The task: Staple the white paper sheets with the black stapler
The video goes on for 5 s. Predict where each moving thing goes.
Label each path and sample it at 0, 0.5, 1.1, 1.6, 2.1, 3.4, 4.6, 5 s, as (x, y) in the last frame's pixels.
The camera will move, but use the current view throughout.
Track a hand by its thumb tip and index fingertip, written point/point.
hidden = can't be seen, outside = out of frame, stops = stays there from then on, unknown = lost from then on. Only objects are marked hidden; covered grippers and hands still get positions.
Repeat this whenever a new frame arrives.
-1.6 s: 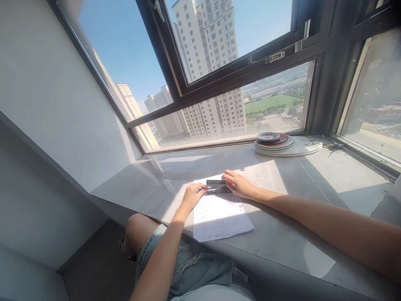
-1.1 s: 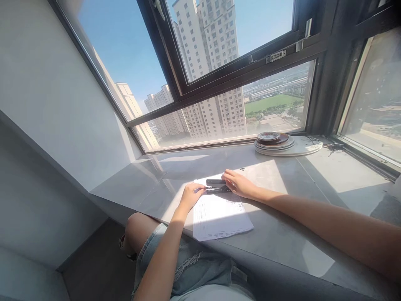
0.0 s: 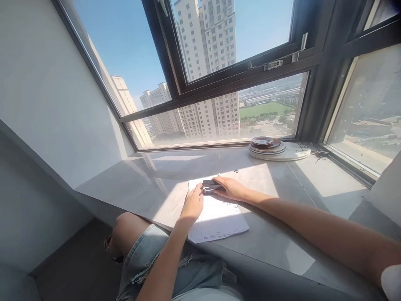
black stapler: (213, 186) (216, 187) (234, 179) (241, 191) (243, 188) (241, 191) stops
white paper sheets: (217, 212) (216, 209) (213, 205) (212, 206) (206, 202) stops
left hand: (201, 195)/(204, 184) (202, 194)/(204, 190) (202, 194)/(203, 189) (200, 195)/(203, 190) (195, 195)/(195, 192) (229, 212)/(234, 201) (233, 214)/(239, 203) (234, 214)/(239, 205)
right hand: (215, 191)/(213, 184) (218, 190)/(219, 186) (237, 182)/(236, 176) (232, 193)/(239, 190) (223, 179)/(232, 187) (224, 182)/(233, 188) (227, 183)/(235, 186) (228, 183)/(234, 187)

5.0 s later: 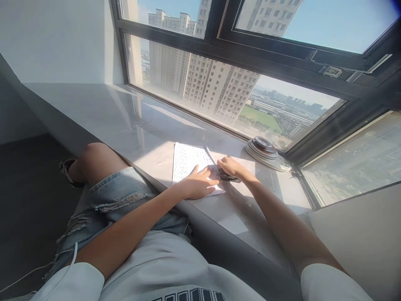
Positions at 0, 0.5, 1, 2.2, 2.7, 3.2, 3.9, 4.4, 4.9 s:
white paper sheets: (195, 168) (196, 168) (196, 169) (195, 170) (195, 170) (196, 171) (201, 171) stops

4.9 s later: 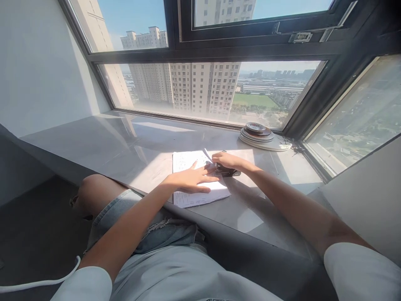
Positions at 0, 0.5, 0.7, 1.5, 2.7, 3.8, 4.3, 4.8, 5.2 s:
white paper sheets: (198, 176) (197, 177) (198, 178) (203, 177) (205, 177) stops
left hand: (212, 193)/(220, 180) (213, 191)/(219, 178) (213, 192)/(217, 178) (215, 189)/(220, 180) (219, 189)/(225, 180) stops

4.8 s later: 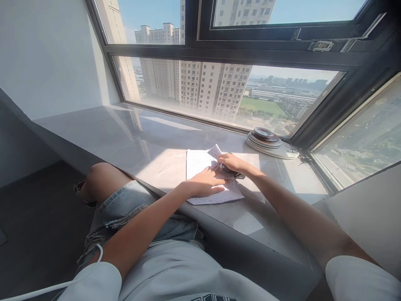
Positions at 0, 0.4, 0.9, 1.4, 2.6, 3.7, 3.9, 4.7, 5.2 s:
white paper sheets: (212, 176) (211, 176) (210, 176) (210, 176) (189, 169) stops
left hand: (225, 189)/(231, 182) (224, 189)/(232, 183) (225, 189)/(231, 182) (224, 189)/(230, 183) (198, 177)/(206, 172) (203, 177)/(209, 177) (203, 177)/(209, 178) (201, 177)/(208, 175) (199, 176)/(207, 174)

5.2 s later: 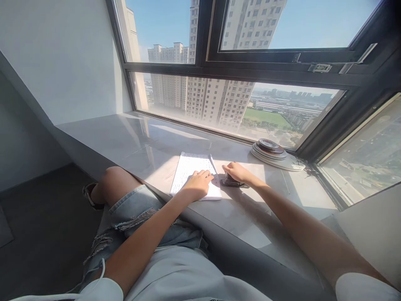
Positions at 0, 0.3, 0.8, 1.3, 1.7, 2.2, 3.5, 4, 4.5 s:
black stapler: (234, 181) (233, 180) (231, 179) (232, 179) (233, 178) (228, 170) (239, 182) stops
white paper sheets: (196, 175) (196, 175) (198, 177) (198, 177) (196, 176) (192, 175) (236, 199) (217, 188) (186, 181)
left hand: (206, 184)/(213, 182) (206, 184)/(213, 182) (214, 189)/(221, 187) (212, 189)/(220, 187) (210, 187)/(214, 187) (205, 186)/(210, 186) (161, 168)/(162, 163) stops
right hand: (223, 167)/(231, 174) (224, 167)/(232, 172) (225, 162)/(233, 172) (225, 164)/(233, 171) (224, 162)/(231, 172) (220, 167)/(226, 166) (234, 168)/(233, 166) (216, 165)/(215, 157) (185, 159)/(185, 151)

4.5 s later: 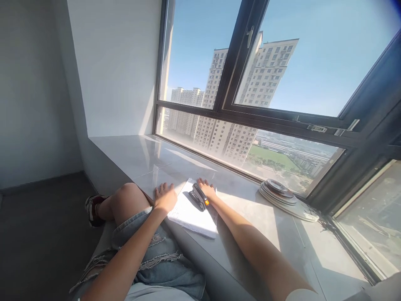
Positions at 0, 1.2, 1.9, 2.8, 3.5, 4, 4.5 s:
black stapler: (199, 197) (223, 213) (221, 207) (220, 207) (224, 204) stops
white paper sheets: (194, 210) (233, 228) stops
left hand: (172, 191)/(173, 187) (218, 214)/(229, 200) (220, 213)/(224, 206) (217, 213)/(217, 199) (217, 195)/(217, 198) (214, 196)/(215, 199) unknown
right hand: (196, 186)/(196, 179) (232, 196)/(228, 197) (236, 210)/(233, 205) (236, 207)/(232, 204) (243, 214)/(232, 209) (241, 215)/(232, 211) (237, 211)/(236, 206)

